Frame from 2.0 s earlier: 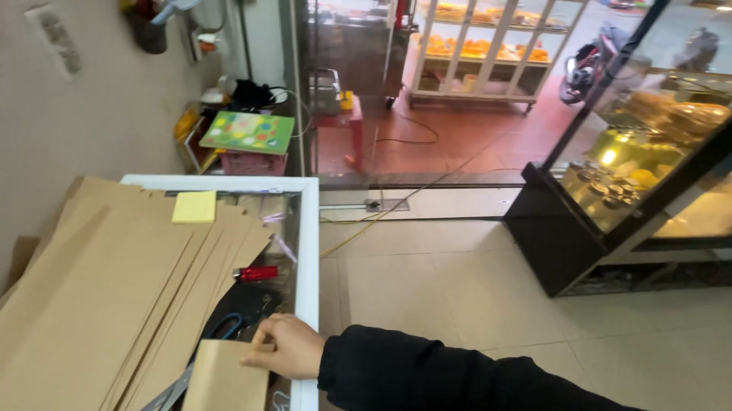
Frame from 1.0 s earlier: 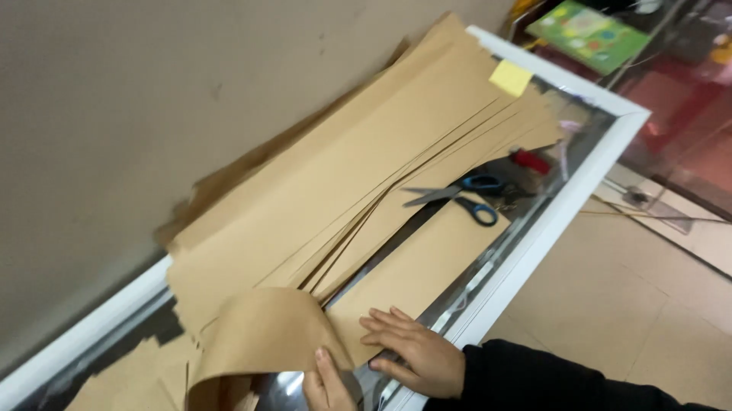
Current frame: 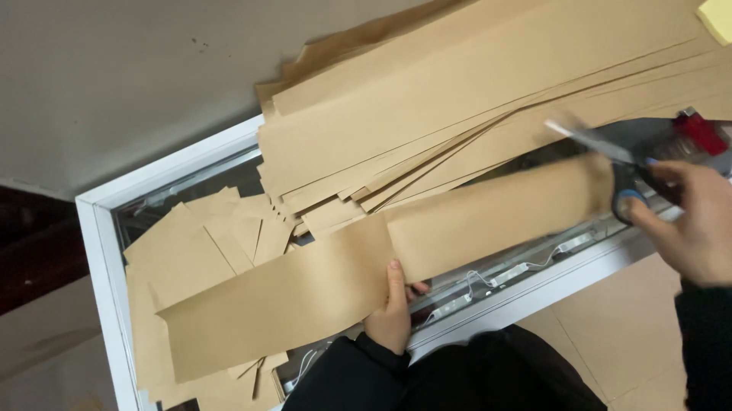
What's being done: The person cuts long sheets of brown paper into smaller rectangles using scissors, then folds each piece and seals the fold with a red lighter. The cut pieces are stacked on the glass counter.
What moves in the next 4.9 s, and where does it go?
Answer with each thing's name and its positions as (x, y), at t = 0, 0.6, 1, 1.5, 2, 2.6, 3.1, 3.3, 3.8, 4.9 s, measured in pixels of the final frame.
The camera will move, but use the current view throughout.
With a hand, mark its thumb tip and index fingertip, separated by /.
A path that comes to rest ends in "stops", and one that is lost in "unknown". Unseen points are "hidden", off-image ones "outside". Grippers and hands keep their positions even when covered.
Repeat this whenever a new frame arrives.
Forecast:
black and blue scissors: (627, 163) (468, 296) (466, 286) (451, 267) (451, 264) (450, 264) (449, 263) (448, 263) (447, 264) (440, 238)
brown paper strip: (383, 260) (397, 210) (400, 210) stops
left hand: (395, 262)/(423, 293) (389, 224)/(398, 267) (391, 225)/(410, 250) (403, 228)/(399, 208) (407, 228)/(403, 205) (411, 228)/(408, 208) (411, 228)/(406, 207) (411, 227)/(407, 207) (412, 227)/(407, 209) (426, 231)/(410, 209)
right hand: (628, 201)/(653, 166) (493, 333)/(457, 312) (513, 320)/(481, 311) (470, 288)/(441, 280) (470, 283)/(444, 279) (468, 287)/(445, 278) (466, 290)/(458, 294) (464, 291)/(460, 300) (465, 295)/(456, 294) (454, 253)/(438, 259)

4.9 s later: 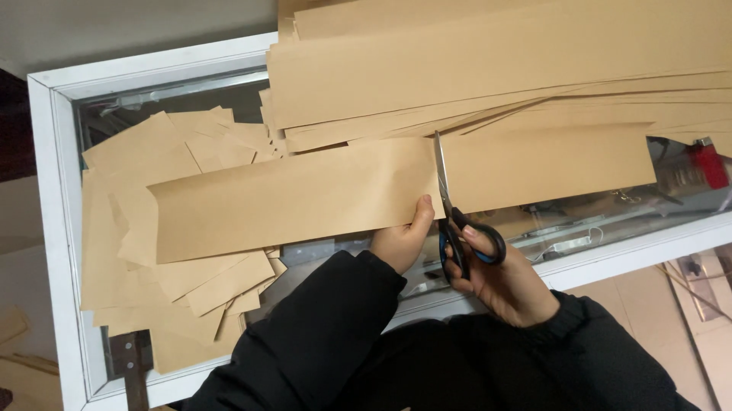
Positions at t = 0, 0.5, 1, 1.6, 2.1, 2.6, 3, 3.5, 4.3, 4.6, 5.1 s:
black and blue scissors: (448, 212) (449, 213) (448, 212) (525, 211) (678, 180) (693, 170) stops
brown paper strip: (412, 178) (412, 179) (400, 180) (290, 205) (331, 224) (350, 227) (427, 212) (516, 175) (413, 254) stops
left hand: (431, 203)/(418, 177) (430, 202)/(416, 176) (429, 200)/(414, 176) (421, 197)/(405, 176) (461, 254)/(448, 226) (477, 270)/(473, 241) (415, 234)/(410, 221) (412, 213)/(391, 193) (442, 282)/(449, 252) (464, 288)/(456, 253) (450, 285)/(459, 249)
right hand: (463, 230)/(440, 233) (457, 228)/(453, 246) (454, 230)/(454, 250) (509, 239)/(518, 216) (655, 198)/(684, 185) (512, 231)/(495, 228) (559, 211)/(555, 217) (628, 158)/(630, 159) (465, 239)/(471, 219) (465, 238)/(467, 222) (460, 242)/(465, 222)

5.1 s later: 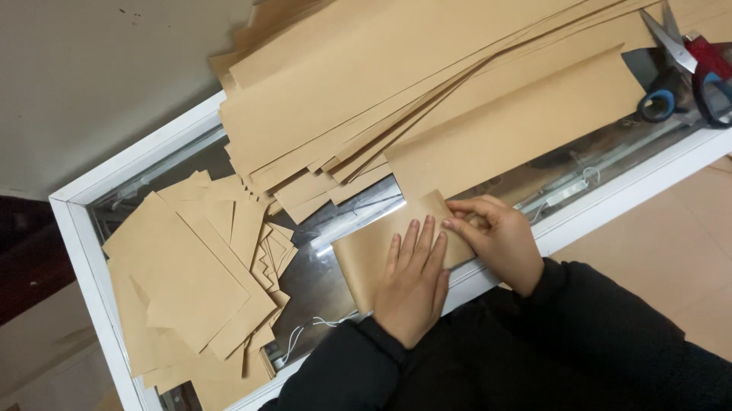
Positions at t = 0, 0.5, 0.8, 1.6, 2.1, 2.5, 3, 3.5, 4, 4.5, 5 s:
left hand: (446, 271)/(445, 234) (441, 270)/(447, 234) (442, 271)/(451, 234) (457, 272)/(452, 230) (447, 268)/(442, 230) (385, 275)/(374, 235) (369, 280)/(356, 240) (368, 282)/(358, 244) (374, 258)/(359, 240) (375, 248)/(376, 243) (374, 249)/(369, 231)

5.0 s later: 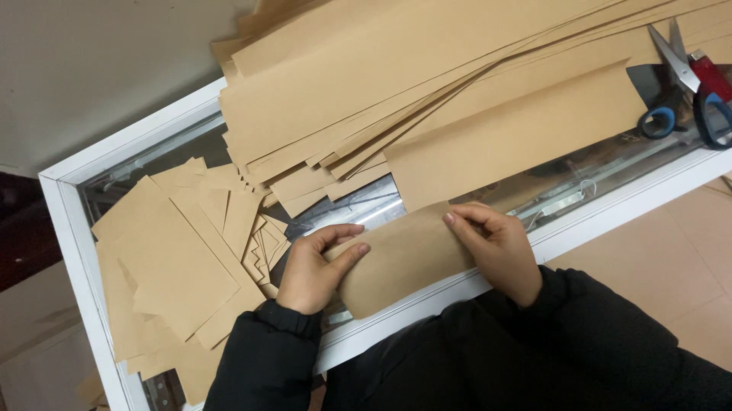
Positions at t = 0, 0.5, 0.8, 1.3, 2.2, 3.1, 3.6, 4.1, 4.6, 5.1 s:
red lighter: (710, 75) (710, 75) hidden hidden (696, 76) (695, 67) (702, 76) (714, 62) (397, 251) (384, 250)
brown paper strip: (400, 258) (397, 245) (393, 249) (402, 251) (425, 240) (434, 222) (425, 230) (426, 226) (422, 224) (413, 223)
left hand: (367, 247)/(363, 228) (404, 261)/(403, 226) (366, 275)/(362, 237) (358, 287)/(344, 244) (391, 298)/(361, 225) (395, 262)/(373, 216) (385, 270)/(367, 224) (393, 267)/(362, 214) (396, 278)/(344, 206) (394, 277)/(336, 207)
right hand: (449, 217)/(443, 212) (444, 209)/(439, 200) (448, 211)/(444, 205) (455, 210)/(455, 203) (691, 102)/(692, 90) (681, 68)/(688, 72) (687, 79)/(708, 68) (682, 59)/(693, 68) (388, 271)/(380, 256) (373, 261)/(364, 249)

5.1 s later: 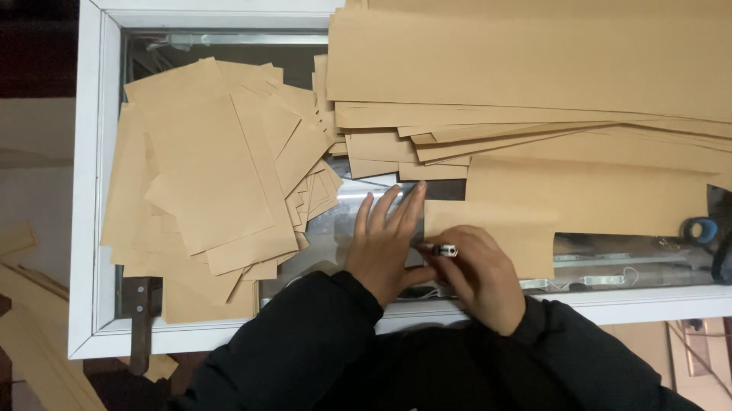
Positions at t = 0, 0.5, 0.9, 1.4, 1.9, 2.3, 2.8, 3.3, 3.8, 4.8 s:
black and blue scissors: (711, 233) (711, 233) (711, 233) (711, 233) (711, 233) (711, 233) (731, 224) outside outside (528, 236)
red lighter: (440, 250) (440, 194) (457, 208) (440, 246) (463, 284) (630, 253) (629, 239) stops
brown paper strip: (489, 239) (490, 232) (489, 235) (491, 238) (495, 247) (494, 247) (493, 237) (491, 217) (526, 219) (454, 229)
left hand: (433, 279)/(423, 187) (440, 279)/(417, 185) (439, 275)/(412, 184) (438, 301)/(421, 186) (441, 313)/(425, 192) (459, 286)/(459, 225) (469, 276)/(465, 254) (458, 262)/(459, 256) (468, 258)/(462, 255) (433, 249)/(428, 243)
right hand: (435, 258)/(432, 242) (434, 203)/(434, 190) (445, 215)/(455, 202) (436, 250)/(429, 238) (460, 287)/(457, 274) (622, 264)/(650, 235) (709, 236)/(714, 243) (726, 233)/(731, 261) (726, 255)/outside (518, 278)/(526, 240)

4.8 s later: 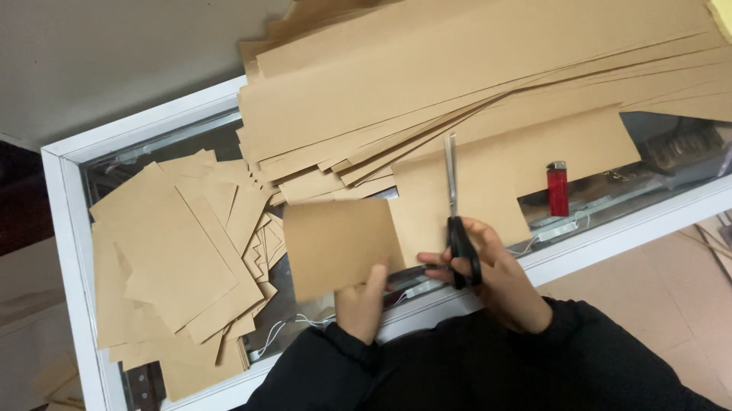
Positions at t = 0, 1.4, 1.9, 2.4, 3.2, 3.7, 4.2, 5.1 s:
black and blue scissors: (455, 219) (415, 239) (415, 240) (415, 239) (414, 240) (413, 242) (413, 243) (414, 233)
brown paper strip: (398, 234) (378, 184) (378, 186) (379, 186) (377, 186) (378, 186) (378, 187) (345, 212)
left hand: (383, 259)/(381, 255) (365, 208)/(378, 221) (365, 208)/(390, 231) (365, 208)/(388, 233) (362, 208)/(381, 232) (362, 210)/(378, 236) (363, 210)/(376, 236) (394, 228)/(382, 228)
right hand: (450, 260)/(454, 223) (443, 261)/(413, 257) (440, 263)/(415, 259) (441, 262)/(414, 257) (436, 264)/(419, 261) (432, 269)/(418, 263) (429, 273)/(413, 253) (424, 258)/(420, 262)

